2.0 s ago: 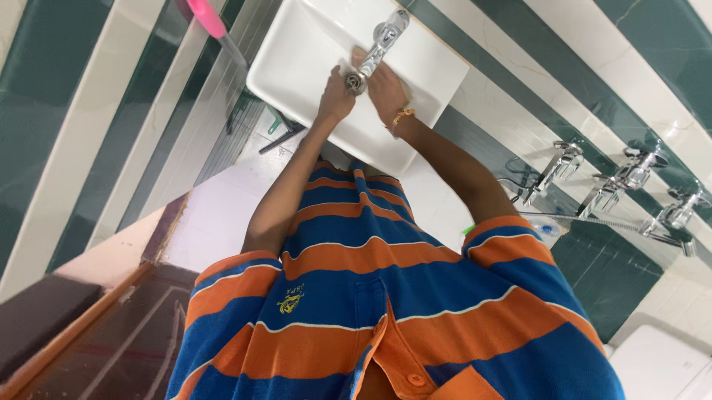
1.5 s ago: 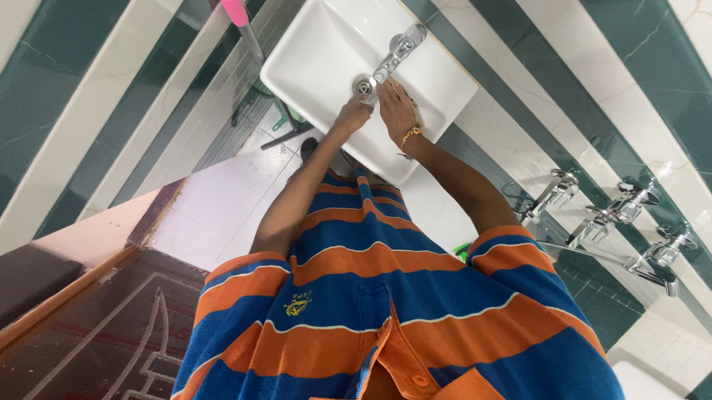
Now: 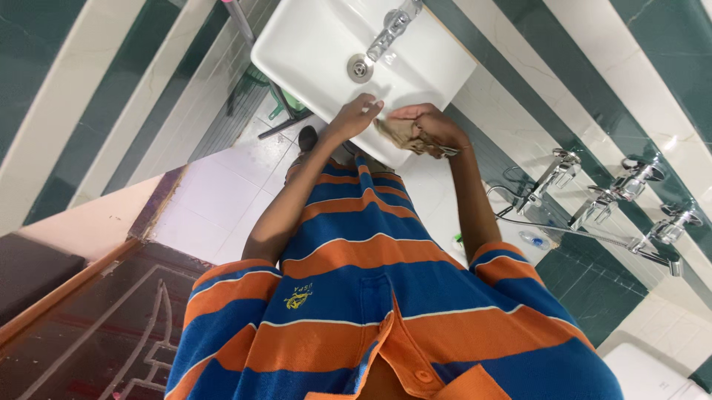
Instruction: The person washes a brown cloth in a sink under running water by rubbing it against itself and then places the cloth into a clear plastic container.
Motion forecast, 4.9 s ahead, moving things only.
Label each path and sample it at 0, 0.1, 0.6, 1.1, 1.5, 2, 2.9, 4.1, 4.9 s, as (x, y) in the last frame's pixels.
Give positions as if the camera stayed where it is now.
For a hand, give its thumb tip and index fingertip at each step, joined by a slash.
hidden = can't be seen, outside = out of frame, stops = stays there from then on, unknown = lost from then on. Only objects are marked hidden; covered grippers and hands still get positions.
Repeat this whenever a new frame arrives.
brown cloth: (409, 134) (408, 134) (375, 122) (385, 99) (388, 106) (373, 72) (412, 166) (410, 143) (407, 116)
left hand: (379, 101)/(373, 101) (382, 103)/(375, 113) (364, 110)/(364, 115) (364, 103)/(368, 102) (372, 103)/(365, 106) (360, 99)/(339, 85) (413, 163)/(406, 172) (388, 126)/(384, 117) (399, 153)/(397, 132)
right hand: (408, 123)/(393, 119) (410, 128)/(391, 113) (378, 141)/(386, 114) (398, 117)/(402, 100) (389, 120)/(402, 99) (357, 96)/(365, 73) (412, 167)/(416, 159) (423, 138)/(421, 130) (419, 141)/(417, 119)

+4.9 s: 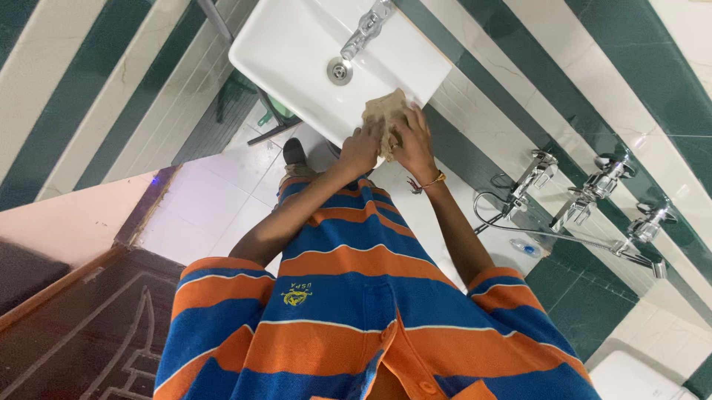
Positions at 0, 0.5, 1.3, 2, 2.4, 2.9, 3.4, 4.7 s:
brown cloth: (385, 116) (381, 97) (379, 143) (344, 150) (304, 133) (276, 75) (315, 116) (313, 79)
left hand: (377, 152)/(374, 132) (376, 135)/(373, 115) (379, 165)/(379, 148) (354, 163)/(333, 162) (305, 140)/(287, 127) (281, 86)/(273, 76) (328, 135)/(319, 117) (319, 107)/(317, 98)
right hand: (396, 140)/(395, 118) (383, 128)/(383, 97) (386, 179)/(383, 170) (368, 186)/(356, 152) (320, 161)/(310, 132) (284, 101)/(279, 87) (330, 147)/(323, 129) (328, 111)/(323, 109)

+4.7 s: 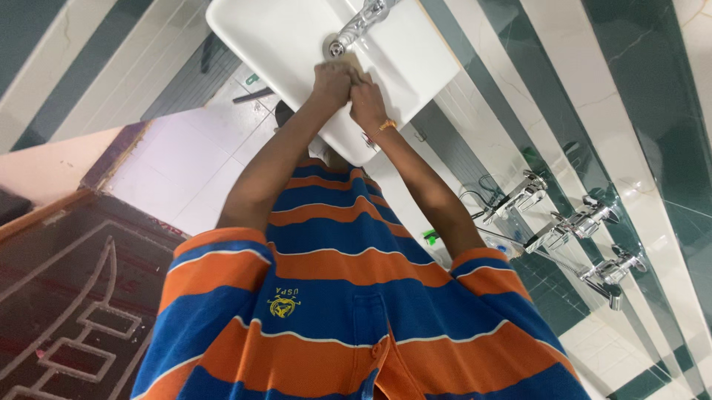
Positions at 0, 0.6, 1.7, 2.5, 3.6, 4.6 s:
brown cloth: (347, 67) (338, 94) (327, 101) (305, 62) (314, 57) (357, 114)
left hand: (348, 97)/(347, 86) (338, 114)/(334, 108) (326, 124)/(326, 103) (297, 70)/(292, 56) (297, 89)/(299, 64) (357, 130)/(358, 119)
right hand: (359, 105)/(354, 101) (345, 126)/(345, 121) (328, 117)/(328, 122) (306, 83)/(294, 71) (310, 87)/(310, 67) (367, 129)/(368, 128)

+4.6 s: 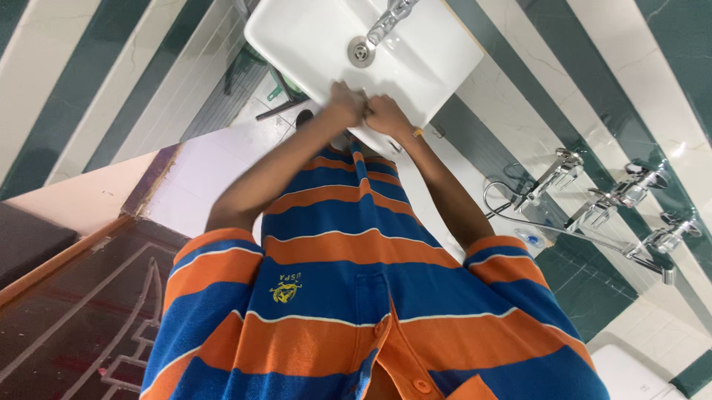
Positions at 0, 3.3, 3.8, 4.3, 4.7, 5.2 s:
brown cloth: (358, 102) hidden hidden outside outside outside
right hand: (369, 115)/(370, 114) outside outside unknown

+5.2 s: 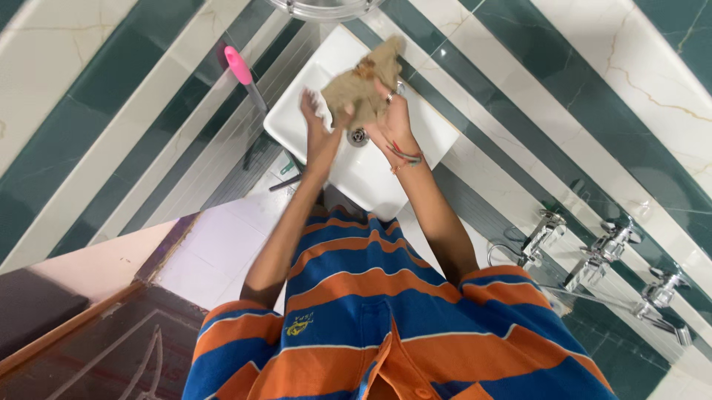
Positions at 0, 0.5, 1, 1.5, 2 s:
brown cloth: (363, 84) (355, 39) (336, 8) (337, 27) (332, 11)
left hand: (350, 112)/(327, 89) (308, 36)/(323, 27) (284, 29)/(299, 6) (311, 46)/(306, 24) (321, 34)/(303, 9)
right hand: (379, 77)/(364, 67) (408, 27)/(383, 11) (380, 8)/outside (377, 20)/(362, 3) outside

